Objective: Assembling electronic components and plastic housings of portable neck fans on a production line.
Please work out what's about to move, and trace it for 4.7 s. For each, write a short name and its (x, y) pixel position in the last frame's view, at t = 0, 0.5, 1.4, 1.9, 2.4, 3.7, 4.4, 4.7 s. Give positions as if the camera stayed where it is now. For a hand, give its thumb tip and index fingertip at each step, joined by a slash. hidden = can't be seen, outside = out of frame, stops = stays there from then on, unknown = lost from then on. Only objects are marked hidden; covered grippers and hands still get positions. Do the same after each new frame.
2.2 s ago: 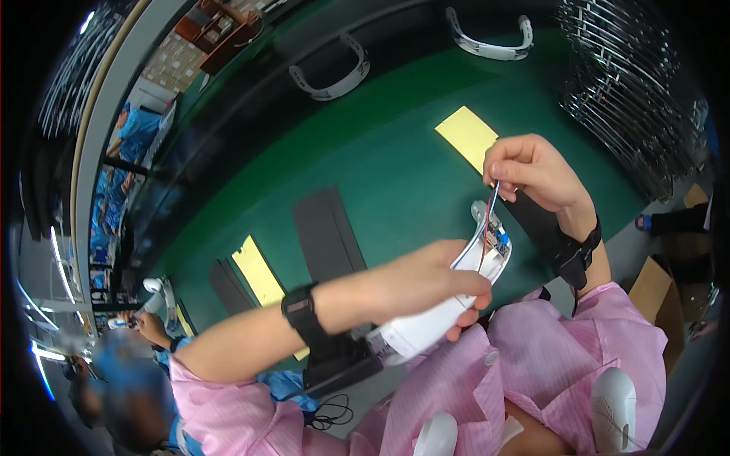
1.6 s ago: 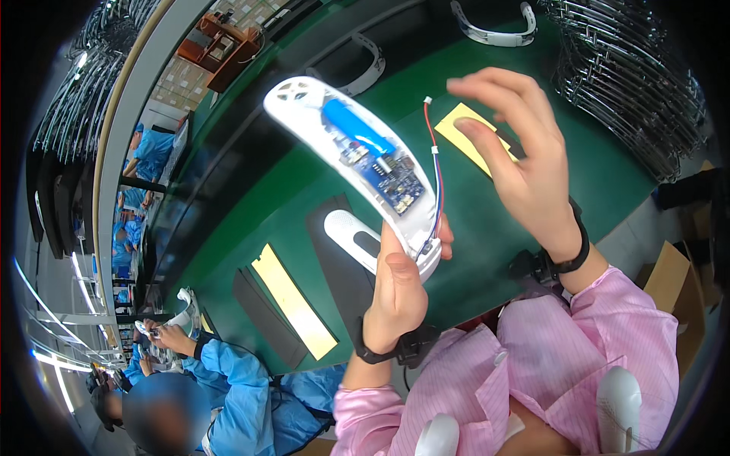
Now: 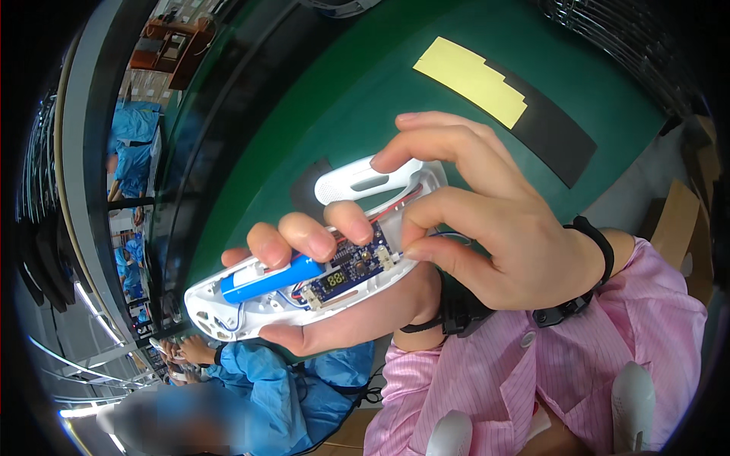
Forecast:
white neck fan with blue battery: (336, 256) (340, 281) (314, 294) (288, 265) (284, 238) (299, 208) (290, 210) (304, 208)
left hand: (249, 334)/(253, 266) (247, 368)/(228, 308) (250, 333)/(229, 265) (257, 317)/(244, 220) (293, 214)/(258, 182) (263, 195)/(253, 166) (227, 207)/(232, 170) (221, 213)/(230, 175)
right hand: (420, 248)/(425, 236) (401, 284)/(420, 254) (349, 290)/(384, 252) (374, 230)/(361, 199) (387, 186)/(379, 167) (409, 165)/(396, 149) (405, 201)/(401, 192) (397, 206)/(395, 194)

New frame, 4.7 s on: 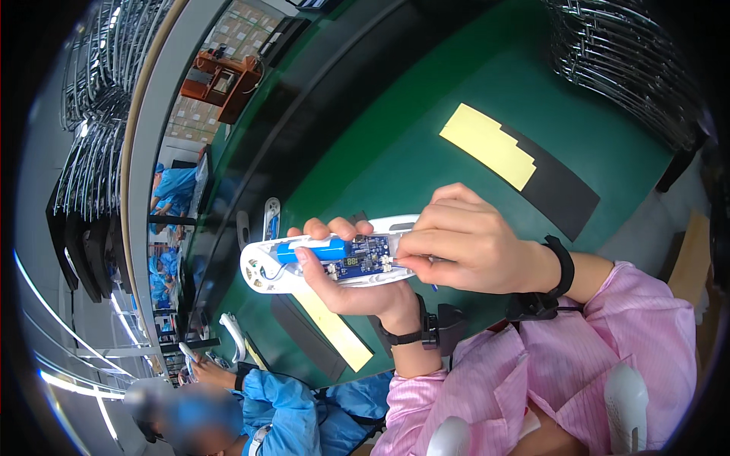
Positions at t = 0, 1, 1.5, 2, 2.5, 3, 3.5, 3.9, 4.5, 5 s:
white neck fan with blue battery: (348, 258) (349, 272) (388, 307) (406, 367) (318, 386) (359, 351) (360, 331) (363, 338) (327, 252) (366, 228)
left hand: (289, 255)/(296, 228) (296, 280)/(298, 243) (341, 136)/(403, 139) (378, 238)/(491, 282) (411, 295)/(365, 280) (371, 238)/(347, 279) (353, 246)/(350, 285) (367, 243)/(362, 282) (342, 317)/(350, 260) (378, 285)/(380, 239)
right hand: (413, 262)/(410, 254) (422, 258)/(416, 255) (432, 244)/(362, 264) (410, 282)/(413, 267) (360, 319)/(342, 317) (358, 315)/(355, 307) (393, 314)/(373, 310) (400, 331)/(385, 307) (544, 180)/(534, 171) (542, 171)/(540, 166)

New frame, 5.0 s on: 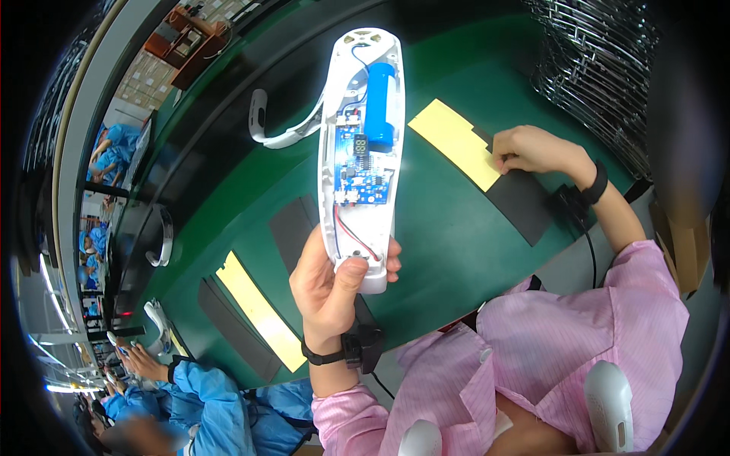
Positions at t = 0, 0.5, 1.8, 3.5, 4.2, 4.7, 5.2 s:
white neck fan with blue battery: (360, 182) (399, 176) (317, 281) (246, 186) stops
white neck fan with blue battery: (165, 242) (165, 242) (165, 242) (221, 275) (260, 298) (250, 311) (228, 335)
small black foam pad: (502, 158) (452, 156) (431, 180) hidden hidden hidden hidden
left hand: (356, 259)/(356, 208) (394, 241)/(383, 185) (373, 266)/(362, 207) (257, 281)/(214, 250) (361, 301)/(343, 275) (340, 340)/(319, 295) (225, 346)/(223, 306)
right hand: (507, 169)/(506, 164) (464, 154)/(458, 133) (445, 169)/(446, 129) (387, 217)/(377, 213) (279, 290)/(273, 269) (268, 293)/(264, 283) (287, 333)/(273, 330)

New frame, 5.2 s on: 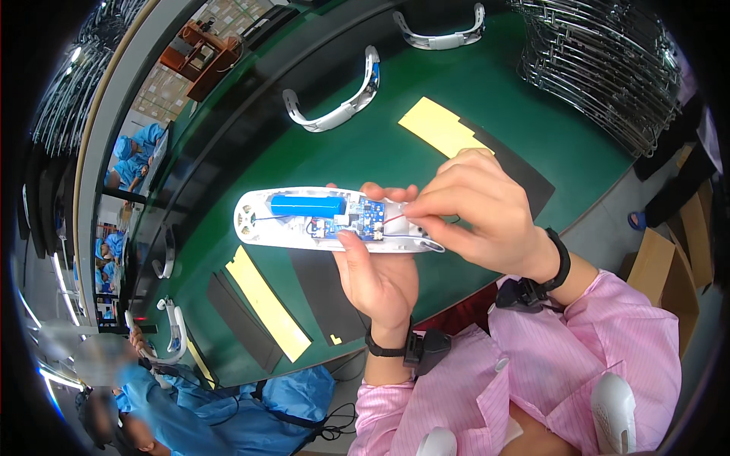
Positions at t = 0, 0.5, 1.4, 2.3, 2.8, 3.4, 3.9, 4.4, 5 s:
white neck fan with blue battery: (342, 221) (317, 254) (273, 269) (259, 295) (266, 290) (267, 336) (269, 366) (219, 385) (230, 318)
left hand: (332, 239)/(339, 183) (308, 262)/(310, 198) (303, 273)/(282, 213) (319, 301)/(276, 231) (342, 274)/(287, 223) (207, 126)/(372, 150) (340, 275)/(394, 242) (348, 283)/(406, 218) (346, 161)/(328, 168)
right hand: (427, 218)/(417, 204) (405, 244)/(396, 234) (372, 256)/(374, 246) (375, 272)/(373, 262) (380, 272)/(368, 265) (392, 261)/(284, 234) (451, 133)/(445, 125) (345, 137)/(326, 137) (286, 233)/(275, 222)

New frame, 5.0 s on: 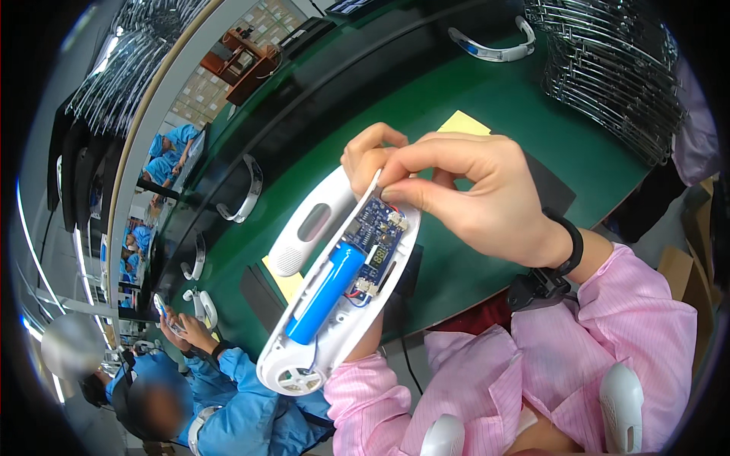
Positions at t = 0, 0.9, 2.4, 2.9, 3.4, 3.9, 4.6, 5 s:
white neck fan with blue battery: (348, 256) (379, 248) (338, 176) (368, 176) (404, 173) (392, 175) (402, 89) (438, 47)
white neck fan with blue battery: (250, 196) (250, 196) (250, 196) (250, 196) (250, 196) (250, 196) (250, 196) (349, 115)
small black foam pad: hidden hidden hidden (510, 142) (466, 170) (445, 190) hidden hidden
left hand: (422, 154)/(407, 158) (335, 160)/(346, 189) (372, 262)/(366, 209) (422, 248)/(414, 244) (442, 253)/(428, 224) (442, 263)/(426, 221) (449, 106)/(429, 67) (358, 137)/(343, 124)
right hand: (395, 194)/(389, 185) (389, 245)/(378, 239) (510, 155)/(506, 152) (511, 155)/(511, 148) (482, 172)/(472, 165) (459, 192)/(451, 183) (505, 143)/(502, 109) (518, 148)/(514, 135)

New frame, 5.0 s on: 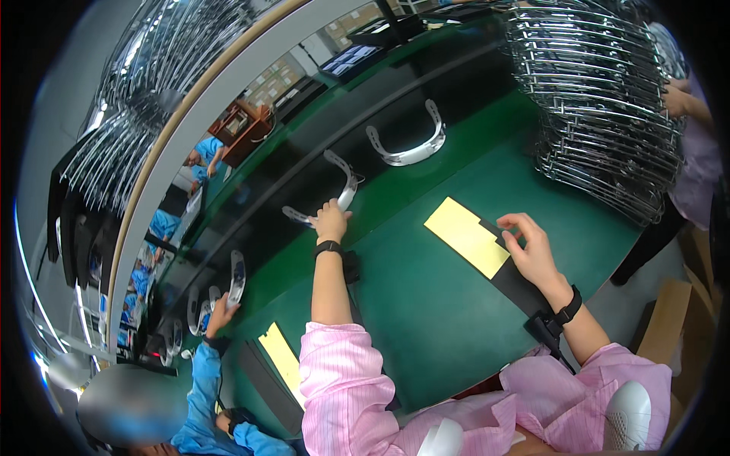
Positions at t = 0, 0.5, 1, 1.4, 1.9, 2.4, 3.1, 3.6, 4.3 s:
white neck fan with blue battery: (340, 199) (349, 274) (386, 318) (382, 320) (388, 320) (360, 337) (356, 334) (352, 344) (347, 351)
left hand: (350, 214)/(335, 201) (322, 309)/(335, 293) (459, 355)/(441, 325) (415, 330)/(429, 284) (445, 327)/(403, 281) (427, 326)/(378, 298) (329, 341)/(363, 305) (317, 359)/(354, 327) (324, 367)/(361, 331)
right hand: (507, 234)/(503, 222) (483, 255)/(472, 252) (415, 323)/(408, 288) (441, 299)/(444, 290) (466, 287)/(468, 276) (441, 325)/(439, 324) (435, 336)/(433, 330) (425, 358)/(422, 353) (428, 358)/(423, 355)

